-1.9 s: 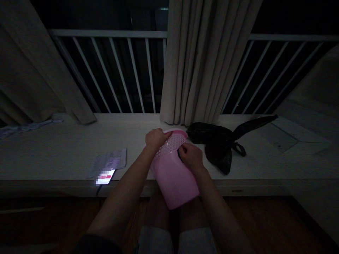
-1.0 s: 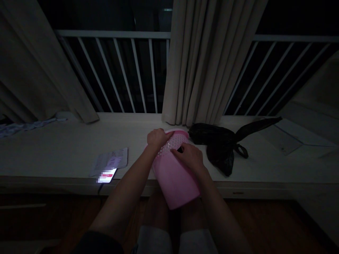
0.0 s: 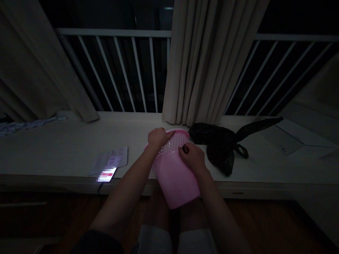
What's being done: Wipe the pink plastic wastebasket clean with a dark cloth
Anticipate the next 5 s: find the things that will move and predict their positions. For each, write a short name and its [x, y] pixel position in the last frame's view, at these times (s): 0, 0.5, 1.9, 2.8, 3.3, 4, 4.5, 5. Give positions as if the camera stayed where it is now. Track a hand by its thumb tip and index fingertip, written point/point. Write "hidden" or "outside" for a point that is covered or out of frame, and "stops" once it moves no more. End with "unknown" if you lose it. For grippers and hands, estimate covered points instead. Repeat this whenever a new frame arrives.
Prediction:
small dark cloth: [185, 150] [188, 148] [183, 155] [185, 155] [182, 156] [179, 153] [186, 153] [178, 153]
right hand: [180, 148]/[184, 153] [183, 145]/[185, 152] [186, 144]/[185, 151] [187, 146]/[186, 151] [181, 147]/[182, 153] [179, 145]/[179, 149] [188, 145]/[186, 150] [177, 149]/[178, 153]

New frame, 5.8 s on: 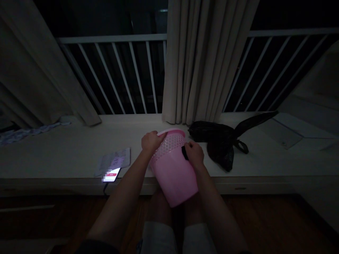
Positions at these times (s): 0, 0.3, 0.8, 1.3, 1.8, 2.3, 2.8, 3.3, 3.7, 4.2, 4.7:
left hand: [166, 133]/[157, 137] [165, 132]/[156, 137] [167, 132]/[158, 137] [167, 132]/[158, 136] [169, 133]/[159, 136] [166, 129]/[160, 135] [167, 128]/[160, 135] [168, 128]/[161, 134] [168, 128]/[161, 135] [170, 127]/[163, 133] [171, 127]/[164, 133]

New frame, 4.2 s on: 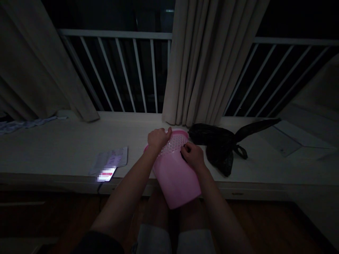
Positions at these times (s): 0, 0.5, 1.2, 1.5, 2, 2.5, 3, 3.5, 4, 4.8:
left hand: [171, 128]/[163, 134] [172, 128]/[164, 134] [170, 129]/[163, 135] [170, 129]/[163, 135] [173, 128]/[165, 134] [174, 128]/[166, 133] [165, 128]/[160, 137] [163, 130]/[160, 142] [154, 135]/[150, 144] [151, 139]/[150, 146]
right hand: [182, 147]/[186, 153] [188, 145]/[189, 152] [184, 145]/[186, 152] [185, 145]/[185, 150] [186, 144]/[186, 148] [183, 145]/[183, 150] [183, 144]/[183, 149] [184, 144]/[183, 149] [187, 144]/[185, 148] [189, 143]/[187, 148]

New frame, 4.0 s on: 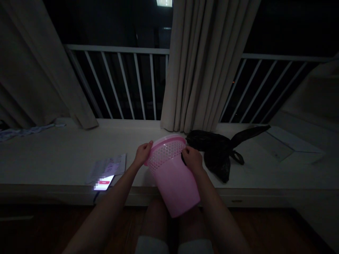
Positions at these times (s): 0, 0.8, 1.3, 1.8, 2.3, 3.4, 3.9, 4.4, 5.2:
left hand: [152, 141]/[149, 151] [150, 146]/[148, 153] [148, 148]/[148, 153] [147, 154]/[149, 156] [146, 156]/[147, 158] unknown

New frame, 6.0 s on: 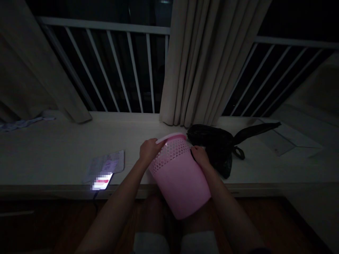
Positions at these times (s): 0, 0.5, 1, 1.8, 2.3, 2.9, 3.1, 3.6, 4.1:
pink plastic wastebasket: [180, 176] [179, 168] [178, 167] [178, 167] [178, 168] stops
left hand: [166, 140]/[159, 148] [170, 133]/[162, 139] [169, 132]/[162, 138] [167, 133]/[160, 139] [165, 134]/[159, 139] [164, 134]/[157, 140] stops
right hand: [192, 148]/[189, 152] [192, 141]/[190, 145] [192, 142]/[190, 146] [193, 144]/[190, 149] [189, 143]/[189, 149] [190, 144]/[190, 144] [190, 144]/[189, 146] [189, 145]/[192, 148] [188, 146]/[186, 146]

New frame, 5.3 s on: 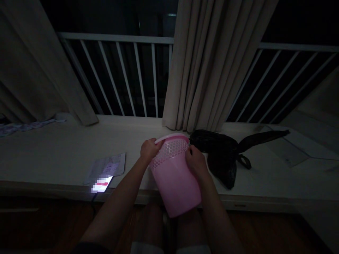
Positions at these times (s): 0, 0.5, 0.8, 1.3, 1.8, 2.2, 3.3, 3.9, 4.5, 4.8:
small dark cloth: [190, 150] [191, 151] [190, 157] [191, 150] [191, 155] [195, 152] [189, 153] [189, 151] [189, 157] [189, 158]
right hand: [187, 151]/[188, 154] [192, 150]/[187, 148] [193, 150]/[188, 151] [189, 150]/[188, 147] [190, 148]/[190, 149] [192, 151]/[190, 152] [186, 154]/[183, 149] [188, 153]/[185, 148] [193, 148]/[191, 149] [190, 148]/[190, 149]

